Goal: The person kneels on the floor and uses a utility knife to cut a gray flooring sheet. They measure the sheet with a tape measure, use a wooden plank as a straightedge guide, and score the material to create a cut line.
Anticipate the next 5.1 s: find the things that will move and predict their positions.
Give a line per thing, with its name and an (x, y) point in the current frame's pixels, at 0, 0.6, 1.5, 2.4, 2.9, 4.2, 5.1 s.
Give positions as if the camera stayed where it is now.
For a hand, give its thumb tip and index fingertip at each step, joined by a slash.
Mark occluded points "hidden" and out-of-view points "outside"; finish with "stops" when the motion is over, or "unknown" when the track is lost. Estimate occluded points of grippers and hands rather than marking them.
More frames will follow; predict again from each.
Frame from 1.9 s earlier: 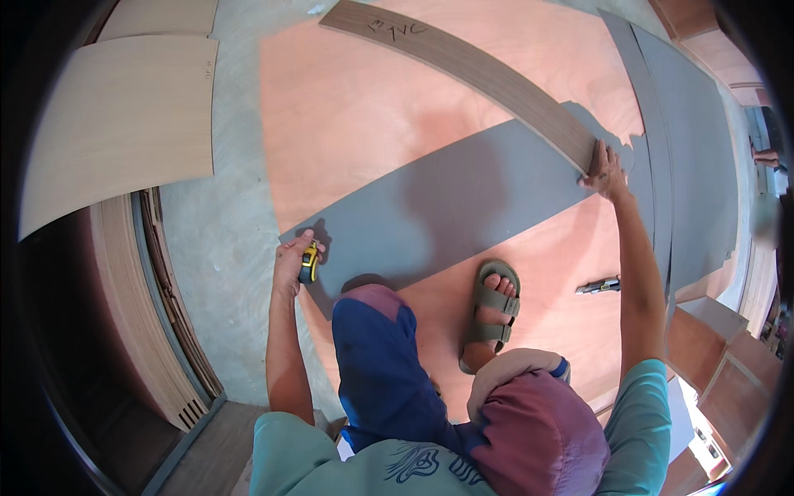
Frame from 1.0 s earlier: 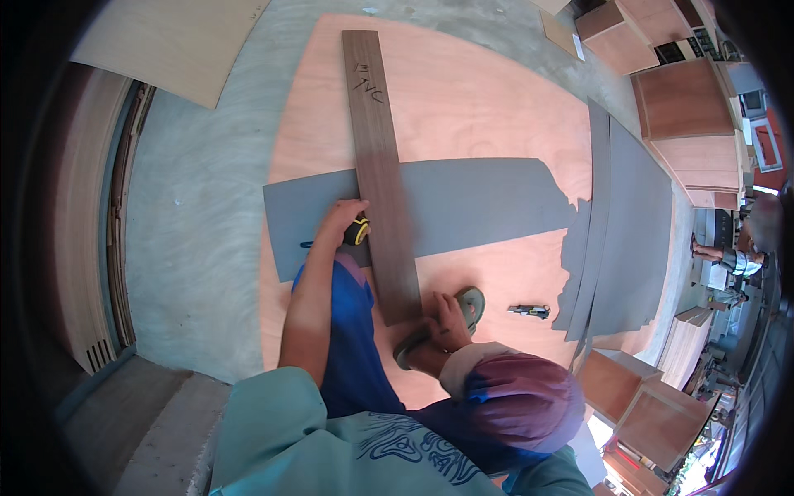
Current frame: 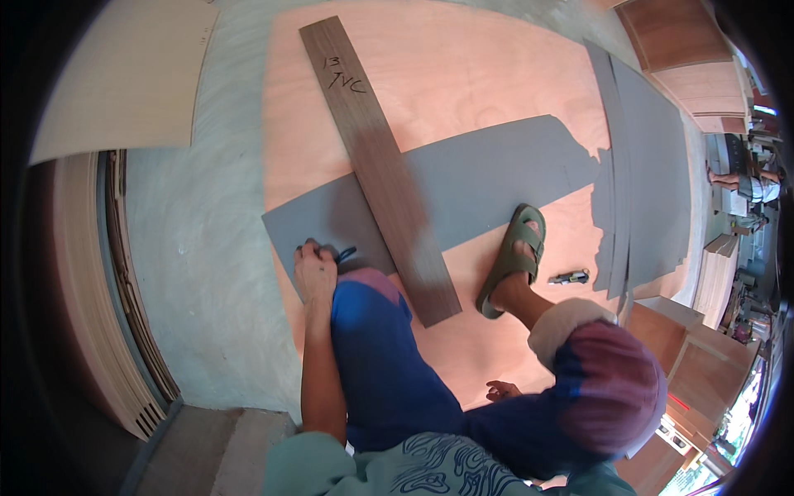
wooden plank marked 13 TVC: (383, 174) (366, 161) (368, 173) (371, 162) (357, 170) (379, 162) (390, 162)
left hand: (320, 252)/(315, 248) (342, 203)/(334, 181) (336, 202)/(334, 182) (417, 212)/(369, 190) (389, 198)/(344, 177) (363, 188)/(341, 168) (372, 187)/(347, 168)
right hand: (500, 303)/(499, 295) (451, 338)/(455, 312) (475, 281)/(480, 258) (452, 347)/(456, 314) (433, 355)/(429, 320) (474, 306)/(481, 288) (497, 304)/(498, 294)

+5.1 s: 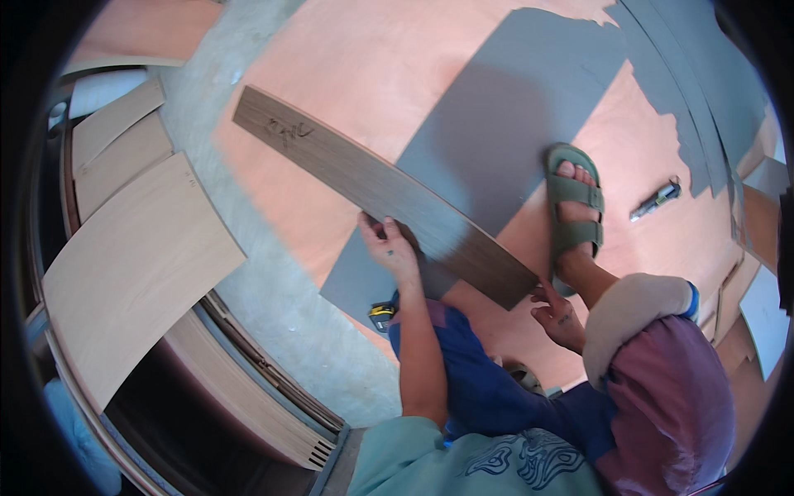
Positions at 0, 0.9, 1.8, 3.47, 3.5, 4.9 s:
wooden plank marked 13 TVC: (382, 192) (363, 207) (363, 204) hidden hidden (367, 202)
utility knife: (656, 200) (655, 200) (417, 158) (447, 120) (447, 119) (502, 78)
left hand: (388, 218)/(358, 214) (408, 212)/(365, 222) (411, 214)/(370, 223) unknown
right hand: (586, 259)/(585, 244) (653, 210)/(647, 192) (418, 160)/(420, 158) (417, 157)/(415, 155) (417, 157)/(415, 155) (494, 79)/(493, 69)

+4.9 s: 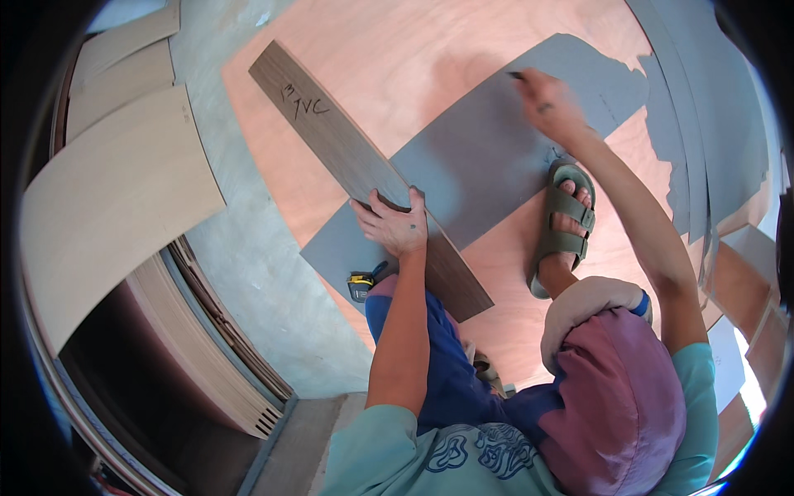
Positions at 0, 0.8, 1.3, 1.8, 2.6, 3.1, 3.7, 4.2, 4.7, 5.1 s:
wooden plank marked 13 TVC: (366, 174) (381, 197) (405, 192) (409, 188) (411, 191) (393, 181) (398, 176) stops
utility knife: (527, 89) (501, 316) (519, 300) (527, 299) (529, 297) (524, 285) stops
left hand: (411, 194)/(368, 193) (419, 233)/(372, 231) (430, 238)/(393, 223) (429, 239)/(390, 225) (425, 242)/(389, 228) (409, 221)/(374, 213) (369, 114)/(306, 119) (367, 111)/(303, 112) stops
right hand: (519, 88)/(520, 79) (572, 238)/(578, 231) (577, 195)/(590, 187) (595, 198)/(596, 194) (597, 187)/(598, 187) (525, 265)/(532, 251) (514, 279)/(522, 269) stops

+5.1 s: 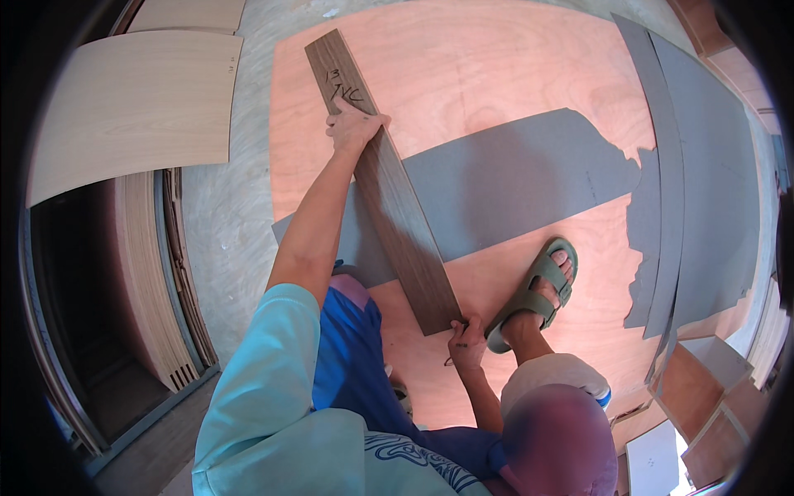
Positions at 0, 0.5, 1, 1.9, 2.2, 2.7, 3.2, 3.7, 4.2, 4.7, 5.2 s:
wooden plank marked 13 TVC: (386, 186) (386, 185) (386, 183) (387, 176) (383, 171) (380, 172) (382, 182) (385, 171) (384, 176) (377, 172) (388, 167)
utility knife: (464, 326) (464, 325) (463, 327) (578, 297) (627, 280) (402, 174) (451, 282) (405, 171) (452, 283) (393, 164) (460, 285)
left hand: (386, 123)/(332, 102) (386, 124)/(336, 102) (407, 204)/(380, 159) (410, 200)/(394, 180) (413, 202)/(396, 181) (413, 209)/(396, 185) (409, 202)/(392, 181) (413, 206)/(399, 184) (409, 201)/(394, 181) stops
right hand: (455, 322)/(466, 316) (455, 322)/(467, 317) (456, 322)/(467, 317) (604, 400)/(604, 396) (618, 283)/(628, 253) (412, 193)/(425, 194) (458, 293)/(464, 291) (416, 190)/(427, 196) (461, 302)/(468, 301) (403, 185)/(413, 192) (465, 304)/(466, 297)

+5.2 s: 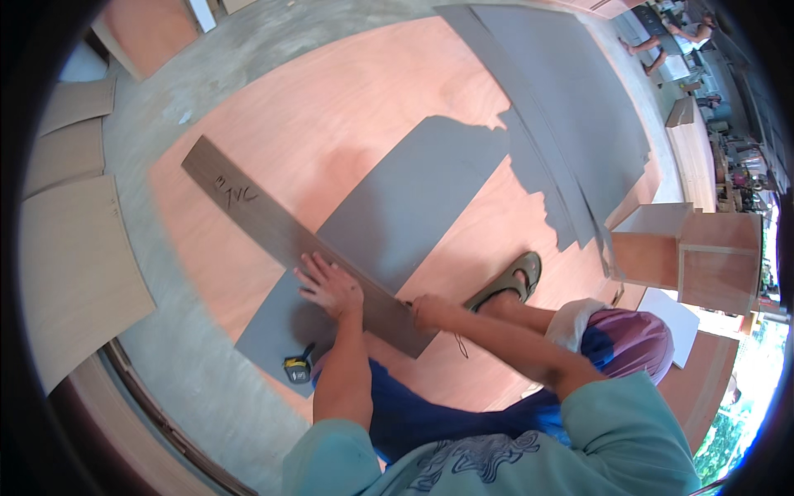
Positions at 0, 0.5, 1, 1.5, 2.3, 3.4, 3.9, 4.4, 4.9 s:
wooden plank marked 13 TVC: (301, 248) (297, 253) (299, 247) (309, 242) (304, 260) (346, 204) (354, 212) stops
black and yellow tape measure: (298, 368) (298, 368) (298, 368) (298, 368) (298, 368) (298, 368) (298, 368) (298, 375) (340, 369)
utility knife: (414, 306) (322, 243) (417, 309) (569, 272) (485, 287) stops
gray flooring sheet: (378, 236) (378, 236) (378, 236) (378, 236) (356, 241) (348, 272) (348, 266) (340, 273) (345, 276)
left hand: (331, 268)/(311, 257) (337, 274)/(314, 260) (332, 268)/(313, 257) (331, 262)/(314, 248) (283, 384)/(261, 394) (264, 367)/(257, 366) (248, 357)/(244, 353) (245, 356)/(234, 354) (238, 362)/(235, 361)
right hand: (424, 319)/(421, 313) (332, 257)/(339, 260) (425, 316)/(429, 311) (570, 284)/(574, 272) (384, 344)/(367, 314) (423, 285)/(411, 250) (363, 361)/(333, 349) (329, 371)/(305, 372) (358, 366)/(344, 370)

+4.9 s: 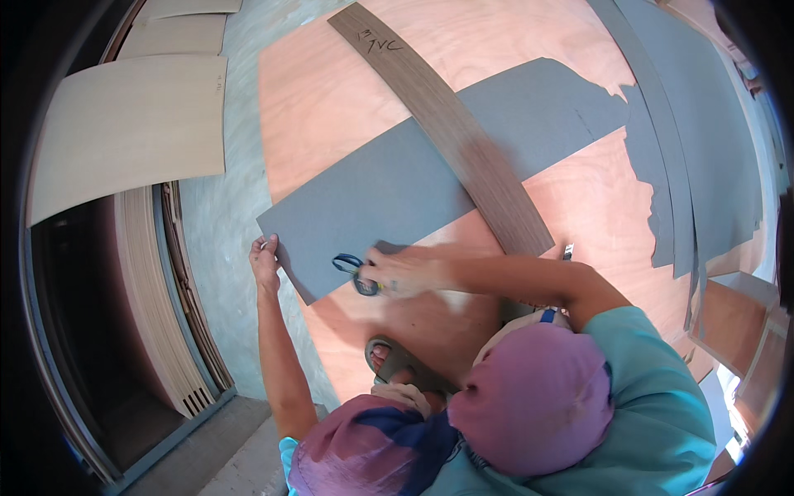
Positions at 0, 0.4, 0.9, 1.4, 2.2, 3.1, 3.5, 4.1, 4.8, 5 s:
wooden plank marked 13 TVC: (452, 126) (440, 120) (425, 125) (425, 121) (426, 123) (423, 122) (423, 124) (423, 120) (602, 85) (673, 113)
black and yellow tape measure: (366, 280) (418, 306) stops
gray flooring sheet: (416, 184) (412, 178) (407, 182) (397, 188) (361, 217) (353, 222) (362, 221) (307, 240) (365, 202) (381, 198)
left hand: (273, 236)/(272, 237) (259, 236)/(267, 235) (247, 229)/(252, 230) (252, 229)/(259, 228) (245, 214)/(257, 217) (242, 192)/(253, 199) (239, 200)/(248, 196) (240, 287)/(246, 276) (288, 240)/(299, 226) (289, 211)/(300, 202)
right hand: (386, 286)/(370, 285) (468, 218)/(468, 186) (449, 202)/(449, 167) (450, 204)/(446, 175) (449, 205)/(440, 179) (447, 207)/(441, 179) (470, 243)/(478, 199) (482, 237)/(485, 195) (697, 222)/(698, 185) (711, 253)/(719, 220)

